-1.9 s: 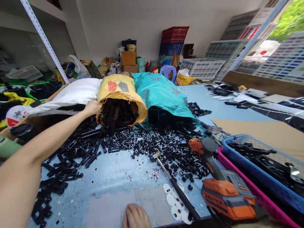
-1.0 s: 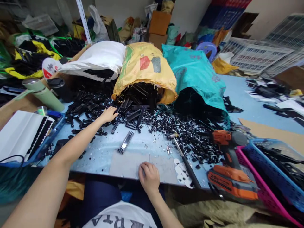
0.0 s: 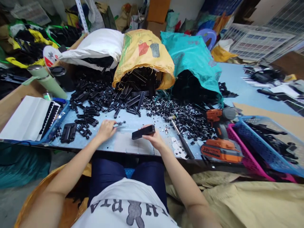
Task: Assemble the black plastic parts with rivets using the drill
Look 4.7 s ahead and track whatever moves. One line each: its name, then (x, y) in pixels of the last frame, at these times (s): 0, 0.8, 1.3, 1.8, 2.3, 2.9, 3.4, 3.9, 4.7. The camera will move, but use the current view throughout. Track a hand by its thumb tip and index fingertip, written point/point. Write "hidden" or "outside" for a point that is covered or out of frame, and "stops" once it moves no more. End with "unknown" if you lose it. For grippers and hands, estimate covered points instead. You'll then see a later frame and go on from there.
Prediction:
black plastic channel bar: (143, 132) (144, 135) (145, 133) (143, 130) (137, 130) (136, 137) (129, 137) (136, 138) (131, 139)
short black plastic link: (119, 123) (133, 130) (137, 127) (140, 127) (132, 132) (130, 149) (126, 143) hidden hidden
black forked plastic lever: hidden hidden hidden hidden hidden hidden (143, 123) (148, 147) (149, 141)
left hand: (114, 128)/(116, 124) (135, 132)/(138, 126) (136, 131)/(139, 123) (137, 129)/(141, 121) (131, 131)/(132, 124) (132, 138)/(137, 135) (143, 130)/(144, 128) (139, 141)/(142, 137) (144, 145)/(143, 136)
right hand: (144, 136)/(146, 127) (144, 133)/(140, 124) (145, 132)/(143, 121) (141, 135)/(143, 121) (140, 131)/(138, 123) (183, 99)/(186, 97) (146, 133)/(145, 131) (152, 149)/(154, 146) (151, 143)/(154, 140)

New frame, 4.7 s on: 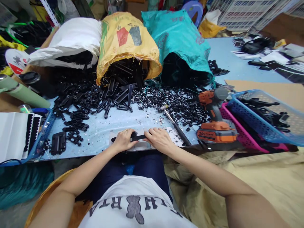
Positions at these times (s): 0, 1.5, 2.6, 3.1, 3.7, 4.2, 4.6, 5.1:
black plastic channel bar: (123, 138) (129, 134) (140, 170) (122, 114) stops
black plastic channel bar: hidden (126, 95) (126, 95) (127, 91) (134, 111) (131, 132) (132, 134) (131, 128)
short black plastic link: hidden (123, 144) (129, 168) hidden hidden hidden hidden hidden
short black plastic link: hidden hidden hidden hidden (87, 115) (115, 125) (118, 132) (122, 130)
black forked plastic lever: (142, 137) (147, 136) (154, 174) (125, 117) (121, 116) stops
left hand: (137, 141)/(135, 133) (120, 135)/(122, 132) (123, 168)/(137, 158) (114, 110)/(110, 106) (98, 113)/(96, 111) (109, 129)/(112, 126) (120, 135)/(120, 131) (125, 132)/(126, 124)
right hand: (144, 138)/(147, 135) (141, 129)/(141, 128) (145, 146)/(134, 144) (125, 93)/(130, 90) (132, 113)/(134, 109) (133, 136)/(130, 129) (133, 137)/(131, 129) (131, 132)/(128, 121)

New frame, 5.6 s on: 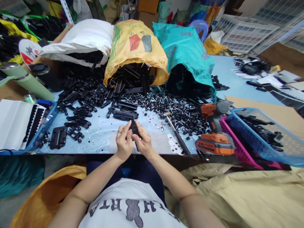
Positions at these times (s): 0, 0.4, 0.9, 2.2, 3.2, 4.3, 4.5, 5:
black plastic channel bar: (135, 130) (136, 132) (134, 135) (132, 131) (125, 139) (124, 138) (131, 137) (132, 137)
short black plastic link: (131, 129) (127, 132) (129, 145) (130, 141) (123, 145) (127, 146) stops
black forked plastic lever: hidden hidden hidden hidden (142, 127) (142, 142) (149, 139) (151, 141)
left hand: (129, 129)/(131, 120) (126, 131)/(125, 123) (130, 136)/(135, 133) (130, 145)/(131, 134) (144, 136)/(143, 134) (140, 147)/(137, 138) (147, 133)/(146, 126) (126, 120)/(127, 118)
right hand: (134, 134)/(135, 119) (139, 124)/(137, 115) (193, 92)/(195, 90) (179, 81)/(187, 82) (146, 128)/(146, 116) (144, 144)/(146, 142) (148, 138)/(150, 135) (156, 108)/(155, 108)

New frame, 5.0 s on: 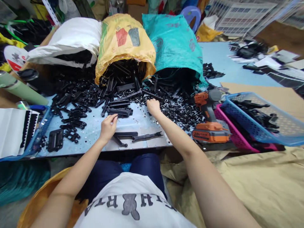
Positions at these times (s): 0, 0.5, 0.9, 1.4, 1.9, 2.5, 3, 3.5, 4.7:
black plastic channel bar: (126, 134) (125, 135) (123, 135) (125, 135) (125, 136) (128, 181) (118, 128) (119, 119) (119, 119)
black plastic channel bar: hidden hidden hidden hidden hidden (113, 102) (115, 105) (119, 103) (126, 138)
short black plastic link: (120, 142) (120, 143) (119, 143) (123, 142) (123, 153) (124, 180) hidden hidden hidden
short black plastic link: hidden hidden hidden hidden hidden hidden (103, 110) (103, 110) (114, 131)
black forked plastic lever: (147, 137) (147, 137) (146, 136) (146, 136) (139, 136) (146, 189) (123, 130) (119, 121) (119, 121)
left hand: (118, 119)/(120, 116) (114, 136)/(117, 131) (112, 137)/(116, 131) (133, 144)/(132, 133) (137, 142)/(135, 133) (115, 174)/(126, 173) (128, 134)/(127, 124) (102, 115)/(101, 114) (116, 132)/(117, 125)
right hand: (150, 104)/(148, 104) (138, 123)/(137, 123) (137, 133)/(134, 132) (140, 141)/(137, 132) (141, 141)/(136, 135) (148, 180)/(142, 172) (119, 109)/(119, 107) (122, 105)/(123, 105) (125, 142)/(124, 134)

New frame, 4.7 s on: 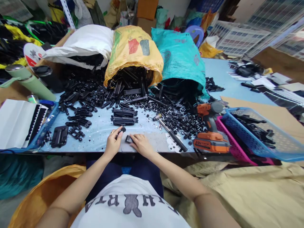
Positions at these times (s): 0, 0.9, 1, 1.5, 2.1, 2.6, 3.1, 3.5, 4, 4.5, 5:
black plastic channel bar: (132, 140) (131, 130) (131, 129) (132, 139) (123, 137) (123, 138) (120, 141) (132, 135) (132, 135) (131, 136) (130, 137)
short black plastic link: (121, 132) (124, 130) (126, 129) hidden hidden hidden hidden (128, 143) stops
black forked plastic lever: (135, 100) (135, 100) (135, 100) (135, 100) (147, 134) (146, 143) (140, 144) (150, 139) stops
left hand: (122, 133)/(123, 127) (125, 131)/(127, 122) (125, 131)/(128, 123) (127, 138)/(134, 136) (125, 139)/(129, 138) (128, 140)/(134, 136) (134, 147)/(134, 141) (147, 123)/(150, 121) (126, 126)/(127, 124) (119, 134)/(121, 135) (121, 138)/(123, 134)
right hand: (130, 144)/(129, 137) (128, 134)/(127, 122) (127, 134)/(127, 122) (137, 99)/(136, 100) (148, 139)/(151, 143) (148, 145)/(148, 141) (143, 146)/(144, 142) (152, 138)/(153, 134) (154, 108)/(153, 107) (146, 116)/(147, 115) (144, 133)/(144, 133)

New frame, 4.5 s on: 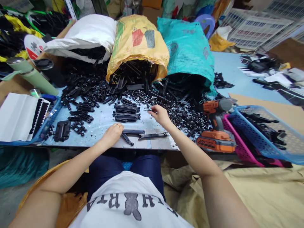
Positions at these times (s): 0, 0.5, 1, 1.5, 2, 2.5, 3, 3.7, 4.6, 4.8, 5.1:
black plastic channel bar: (133, 132) (132, 133) (131, 132) (140, 166) (127, 138) (139, 164) (125, 117) (127, 115) stops
black plastic channel bar: hidden hidden hidden (134, 85) (134, 85) (134, 85) (132, 87) (136, 103) (135, 127) stops
short black plastic link: (127, 139) (127, 140) (129, 141) (135, 165) hidden hidden hidden hidden hidden hidden hidden
short black plastic link: hidden hidden hidden hidden hidden hidden hidden (103, 107) (130, 126) (130, 126) (128, 125)
black forked plastic lever: (153, 136) (152, 135) (147, 134) (155, 174) (137, 141) (149, 166) (127, 119) stops
left hand: (121, 129)/(122, 131) (123, 133)/(124, 130) (135, 139)/(136, 131) (134, 155)/(136, 160) (128, 134)/(120, 138) (131, 175)/(140, 152) (133, 122)/(135, 117) (106, 109)/(105, 108) (129, 126)/(130, 120) (129, 126)/(132, 119) (127, 126)/(131, 121)
right hand: (149, 112)/(149, 111) (145, 129)/(146, 130) (145, 137)/(142, 132) (158, 160)/(156, 160) (140, 136)/(148, 140) (141, 143)/(134, 136) (136, 88)/(135, 85) (138, 108)/(136, 103) (135, 131)/(134, 120) (132, 133)/(134, 120) (130, 133)/(132, 120)

